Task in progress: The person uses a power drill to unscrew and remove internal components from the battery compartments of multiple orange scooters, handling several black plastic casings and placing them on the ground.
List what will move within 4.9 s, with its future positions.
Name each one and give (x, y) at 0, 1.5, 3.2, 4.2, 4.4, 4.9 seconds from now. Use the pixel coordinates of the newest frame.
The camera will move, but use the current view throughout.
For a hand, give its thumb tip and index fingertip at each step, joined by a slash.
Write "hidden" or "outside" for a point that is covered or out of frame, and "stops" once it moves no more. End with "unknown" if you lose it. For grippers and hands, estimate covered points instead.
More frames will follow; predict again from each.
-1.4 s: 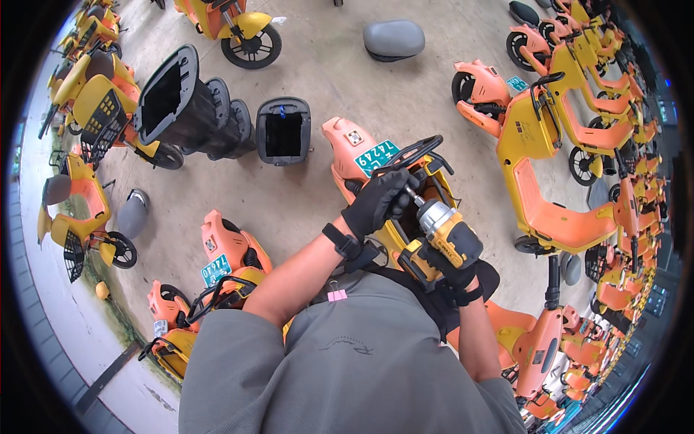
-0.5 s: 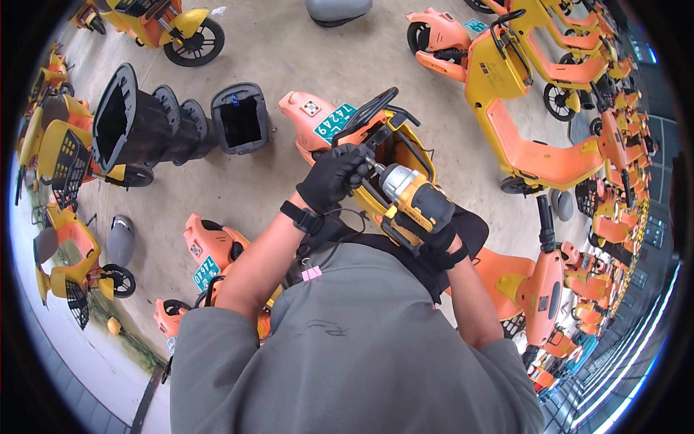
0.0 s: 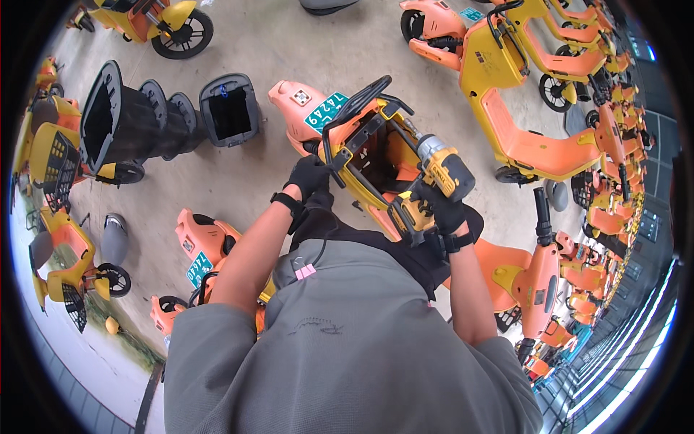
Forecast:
yellow and black power drill: (439, 177) (425, 134) (425, 135) (438, 183) (434, 188) (436, 178)
left hand: (331, 169)/(325, 172) (346, 159)/(330, 166) (346, 158)/(325, 165) (391, 109)/(381, 104) (394, 120)/(388, 115) (264, 135)/(258, 135)
right hand: (420, 189)/(422, 178) (414, 139)/(412, 135) (416, 141)/(415, 140) (421, 185)/(423, 173) (419, 191)/(422, 183) (420, 183)/(420, 171)

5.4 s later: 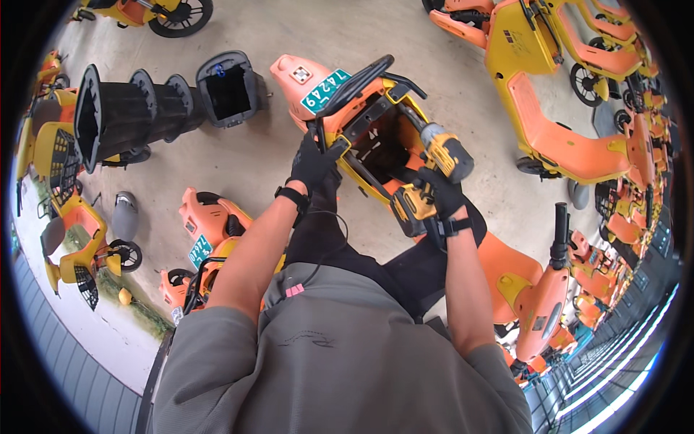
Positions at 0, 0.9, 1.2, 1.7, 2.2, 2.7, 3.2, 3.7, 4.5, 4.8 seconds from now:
yellow and black power drill: (440, 166) (430, 130) (429, 121) (437, 106) (429, 104) (424, 110) (430, 101) (425, 105) (435, 104) (435, 109)
left hand: (345, 146)/(320, 132) (349, 146)/(329, 139) (352, 144)/(328, 133) (350, 148)/(328, 123) (349, 145)/(331, 147) (349, 145)/(331, 146) (347, 128)/(326, 128) (334, 116)/(331, 125) (339, 122)/(332, 128) (337, 124)/(332, 129)
right hand: (421, 171)/(423, 166) (415, 135)/(417, 133) (416, 126)/(417, 127) (429, 119)/(427, 116) (415, 115)/(418, 118) (406, 112)/(407, 116) (421, 118)/(424, 121) (415, 117)/(419, 124) (438, 119)/(437, 109) (426, 125)/(425, 122)

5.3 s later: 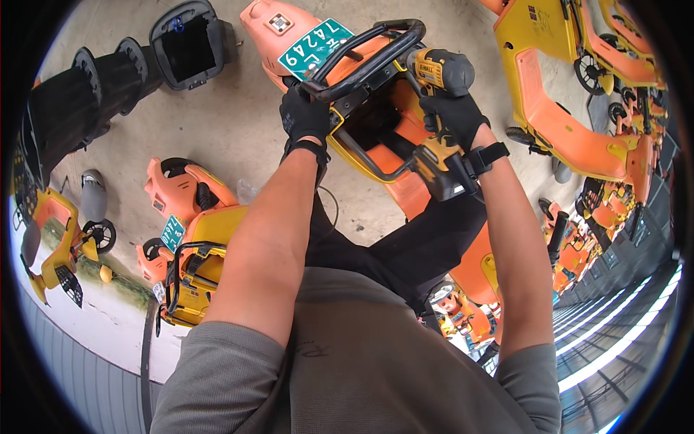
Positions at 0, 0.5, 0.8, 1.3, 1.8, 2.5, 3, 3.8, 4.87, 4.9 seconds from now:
yellow and black power drill: (441, 92) (446, 72) (444, 91) (440, 91) (430, 84) (431, 85) (432, 86) (433, 87) (441, 93) (442, 94)
left hand: (325, 87)/(316, 90) (322, 89)/(313, 90) (322, 90)/(313, 94) (321, 96)/(317, 92) (313, 99)/(306, 99) (312, 96)/(308, 97) (315, 90)/(312, 98) (312, 88)/(308, 101) (317, 86)/(312, 94) (317, 85)/(312, 94)
right hand: (422, 102)/(423, 103) (443, 95)/(443, 87) (426, 102)/(425, 101) (423, 103)/(422, 104) (415, 100)/(417, 107) (416, 103)/(419, 109) (416, 103)/(417, 107) (418, 103)/(418, 107) (424, 106)/(426, 108) (425, 105)/(427, 107)

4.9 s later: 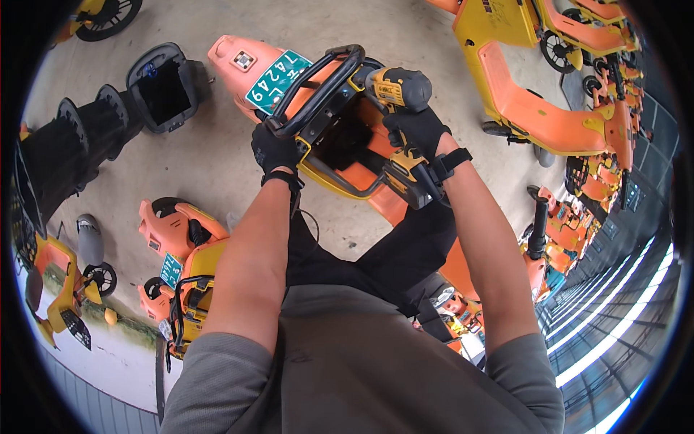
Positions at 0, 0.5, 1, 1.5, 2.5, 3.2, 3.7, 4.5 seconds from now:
yellow and black power drill: (401, 106) (405, 114) (420, 149) (414, 172) (411, 174) (413, 168) (418, 166) (414, 177)
left hand: (284, 116)/(282, 124) (287, 117)/(275, 114) (353, 118)/(352, 101) (337, 77)/(341, 63) (191, 149)/(189, 143) (231, 187)/(229, 190) (219, 197)/(222, 203) (199, 231)/(197, 237)
right hand: (387, 120)/(389, 122) (385, 123)/(385, 117) (401, 150)/(405, 143) (395, 174)/(399, 167) (392, 174)/(399, 165) (394, 165)/(402, 156) (402, 158)/(405, 154) (398, 170)/(399, 161)

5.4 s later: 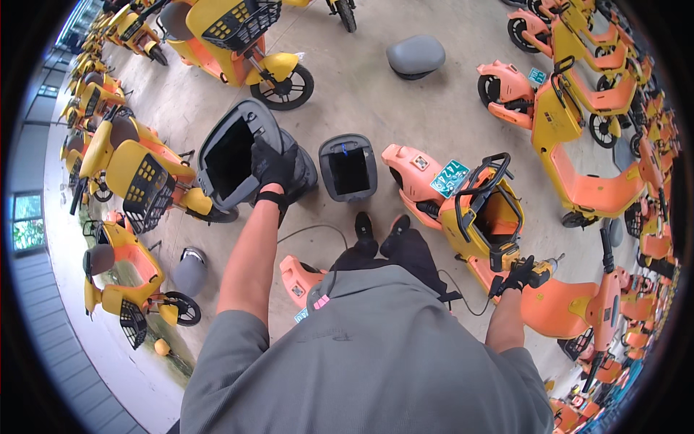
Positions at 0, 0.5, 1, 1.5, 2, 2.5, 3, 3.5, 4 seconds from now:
yellow and black power drill: (531, 271) (522, 277) (523, 278) (526, 280) (527, 281) (528, 283) (523, 281) (522, 284) (515, 294)
left hand: (294, 147)/(258, 136) (277, 141)/(245, 146) (267, 140)/(239, 145) unknown
right hand: (530, 257)/(526, 257) (519, 265)/(521, 267) (519, 265)/(518, 266) (524, 267)/(519, 267) (523, 269)/(520, 267) (524, 270)/(520, 268) (521, 269)/(518, 267) (520, 270)/(518, 269) (513, 279)/(512, 282)

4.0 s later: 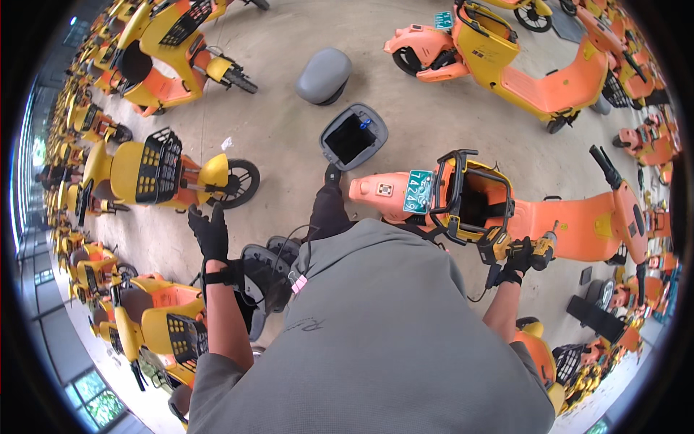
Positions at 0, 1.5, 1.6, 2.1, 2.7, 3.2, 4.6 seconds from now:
yellow and black power drill: (535, 250) (472, 193) (467, 190) (403, 212) (352, 245) (342, 210) (466, 127)
left hand: (219, 205)/(195, 204) (247, 183)/(246, 183) (245, 182)/(245, 182) (246, 140)/(247, 135) (279, 79)/(274, 83) (273, 76)/(270, 80) (330, 62)/(334, 58)
right hand: (526, 238)/(526, 239) (461, 181)/(464, 177) (456, 181)/(458, 176) (390, 203)/(406, 205) (326, 236)/(332, 238) (325, 200)/(336, 200) (452, 117)/(466, 122)

